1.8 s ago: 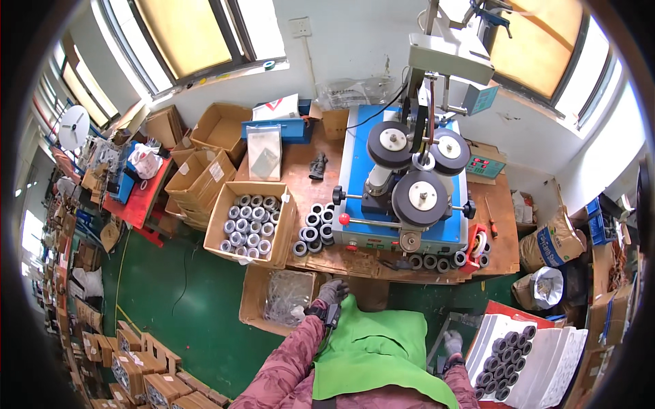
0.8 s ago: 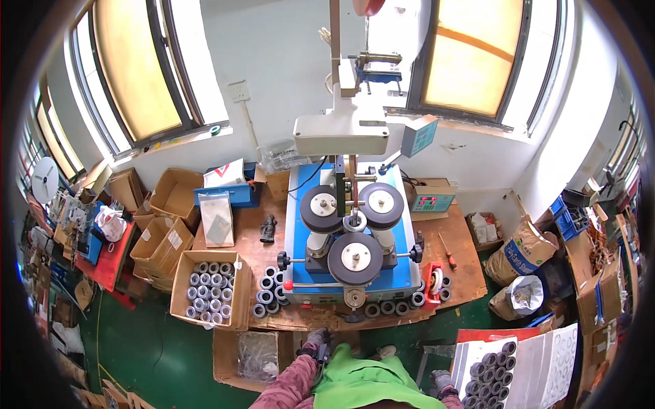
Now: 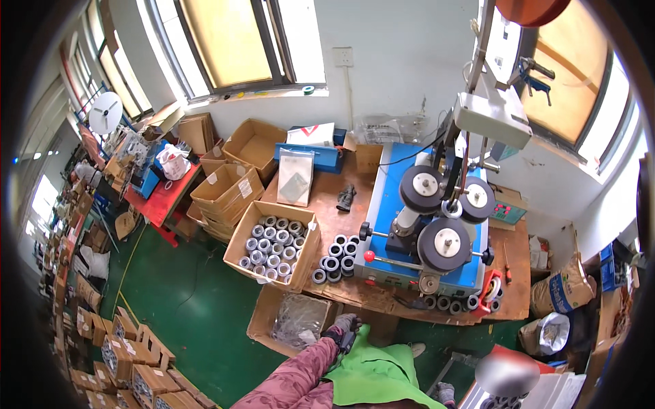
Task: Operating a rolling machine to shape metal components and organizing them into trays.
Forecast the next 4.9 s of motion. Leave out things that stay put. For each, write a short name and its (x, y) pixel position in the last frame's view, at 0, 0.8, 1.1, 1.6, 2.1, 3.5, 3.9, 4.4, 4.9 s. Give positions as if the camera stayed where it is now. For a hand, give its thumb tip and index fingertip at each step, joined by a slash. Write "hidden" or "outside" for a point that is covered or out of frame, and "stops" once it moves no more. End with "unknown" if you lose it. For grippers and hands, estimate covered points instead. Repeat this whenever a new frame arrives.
silver tape-wrapped metal ring: (451, 209) (451, 209) (451, 209) (451, 209) (451, 209) (444, 210) (441, 209) (445, 246) (378, 311)
left hand: (354, 315)/(356, 316) (368, 298)/(372, 302) (364, 280)/(373, 284) (369, 283)/(377, 288) (339, 268)/(339, 265) (437, 213)/(439, 212) (435, 210)/(440, 212) (447, 253)/(449, 248) (366, 312)/(367, 316)
right hand: (436, 382)/(435, 383) (437, 394)/(439, 394) (457, 387)/(456, 389) (463, 387)/(461, 390) (502, 339)/(500, 339) (447, 216)/(446, 218) (452, 203)/(452, 202) (445, 235)/(442, 233) (462, 367)/(460, 370)

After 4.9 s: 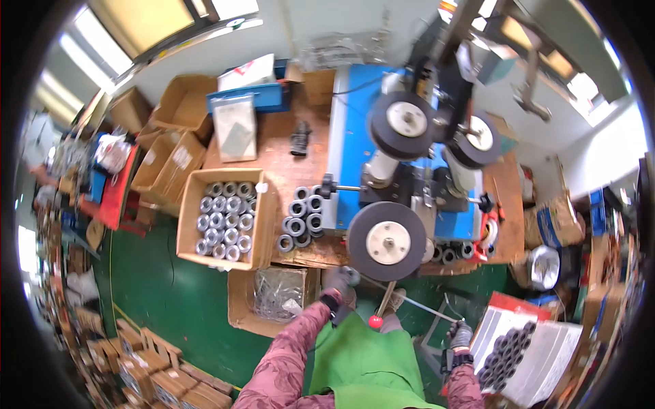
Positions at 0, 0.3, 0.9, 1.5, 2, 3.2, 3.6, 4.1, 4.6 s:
silver tape-wrapped metal ring: (348, 276) (310, 252) stops
dark metal ring: hidden hidden (490, 330) (426, 225) (420, 156) (423, 147) (421, 149) (426, 145) (426, 145)
black roller on swing arm with red-knob lever: (388, 242) (388, 242) (388, 242) (388, 242) (388, 242) (388, 242) (384, 204) (401, 194) (411, 186)
left hand: (335, 270)/(337, 273) (293, 251)/(291, 250) (289, 298)/(285, 301) (282, 310)/(277, 305) (247, 271)/(246, 263) (293, 247)/(299, 237) (320, 251)/(323, 261) (323, 217)/(323, 211) (327, 204)/(323, 205)
right hand: (455, 313)/(452, 316) (456, 334)/(451, 337) (483, 329)/(496, 327) (423, 241)/(442, 213) (410, 172)/(431, 143) (433, 168)/(431, 138) (433, 167)/(429, 142) (456, 164)/(465, 133) (525, 202)/(530, 186)

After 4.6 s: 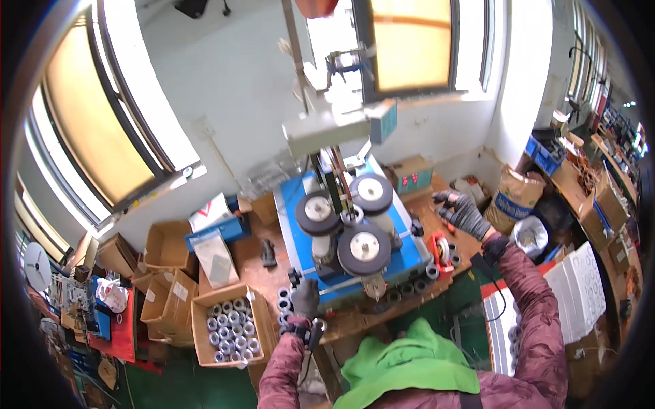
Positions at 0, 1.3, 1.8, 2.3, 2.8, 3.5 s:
left hand: (315, 283)/(313, 285) (384, 275)/(384, 270) (356, 234)/(352, 229) (349, 223)/(346, 219) (349, 235)/(342, 231) (419, 290)/(417, 287)
right hand: (439, 211)/(437, 199) (385, 279)/(385, 275) (396, 270)/(394, 266) (371, 209)/(367, 206) (345, 206)/(343, 204) (361, 203)/(359, 195)

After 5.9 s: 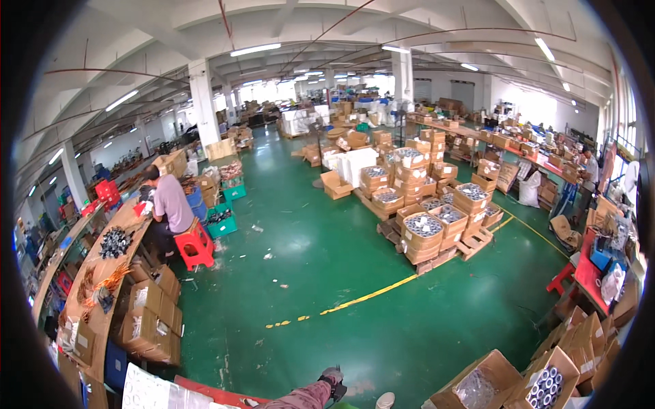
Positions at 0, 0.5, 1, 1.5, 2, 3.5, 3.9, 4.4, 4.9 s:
silver tape-wrapped metal ring: outside outside outside outside outside outside outside outside (527, 369)
dark scissors: hidden hidden hidden outside outside outside outside outside (533, 383)
left hand: (341, 374)/(339, 375) (344, 375)/(341, 377) (333, 376)/(330, 374) (384, 373)/(380, 373) (447, 402)/(450, 400) outside outside outside (527, 367)/(527, 373)

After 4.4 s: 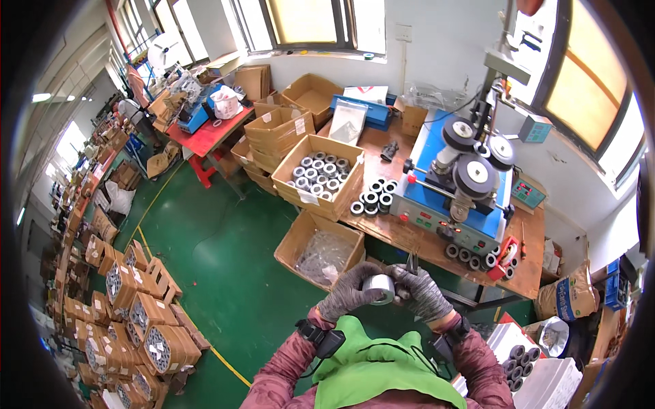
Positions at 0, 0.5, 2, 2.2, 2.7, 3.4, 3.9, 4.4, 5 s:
silver tape-wrapped metal ring: (378, 289) (305, 225) (291, 262) (288, 263) (278, 268) (350, 262) (385, 254) (390, 253) (382, 255)
dark scissors: (411, 268) (328, 214) (297, 245) (318, 246) (449, 271) (438, 239) stops
left hand: (383, 293)/(379, 272) (304, 228)/(310, 223) (290, 257)/(292, 258) (288, 259)/(290, 259) (270, 260)/(271, 262) (359, 253)/(358, 252) (399, 248)/(396, 248) (404, 247)/(400, 248) (396, 250)/(394, 251)
right hand: (399, 269)/(388, 274) (320, 216)/(314, 218) (302, 250)/(300, 257) (325, 255)/(323, 264) (438, 279)/(439, 277) (457, 270)/(461, 267) (495, 269)/(500, 277) (487, 287)/(486, 287) (487, 278)/(481, 289)

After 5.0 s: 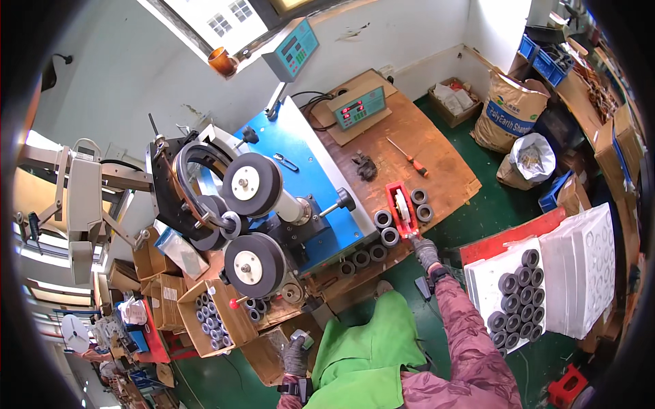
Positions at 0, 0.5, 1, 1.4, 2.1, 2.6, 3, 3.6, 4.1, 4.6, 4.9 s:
silver tape-wrapped metal ring: (302, 339) (307, 340) (313, 345) (307, 381) (317, 371) (334, 335) (333, 320) (332, 329) (334, 315) (322, 321) (321, 326)
left hand: (300, 339)/(303, 335) (305, 340)/(307, 336) (313, 348)/(318, 338) (304, 389)/(314, 372) (315, 398)/(307, 368) (312, 362)/(308, 357) (324, 374)/(323, 361) (337, 343)/(327, 326) (344, 324)/(338, 313) (327, 326)/(323, 318) (324, 330)/(320, 326)
right hand: (410, 237)/(415, 248) (428, 245)/(433, 247) (332, 368)/(334, 362) (326, 385)/(328, 368) (309, 369)/(308, 352) (329, 337)/(334, 322) (335, 323)/(334, 308) (352, 322)/(345, 310) (343, 317)/(336, 310) (406, 240)/(409, 235) (409, 226)/(418, 221)

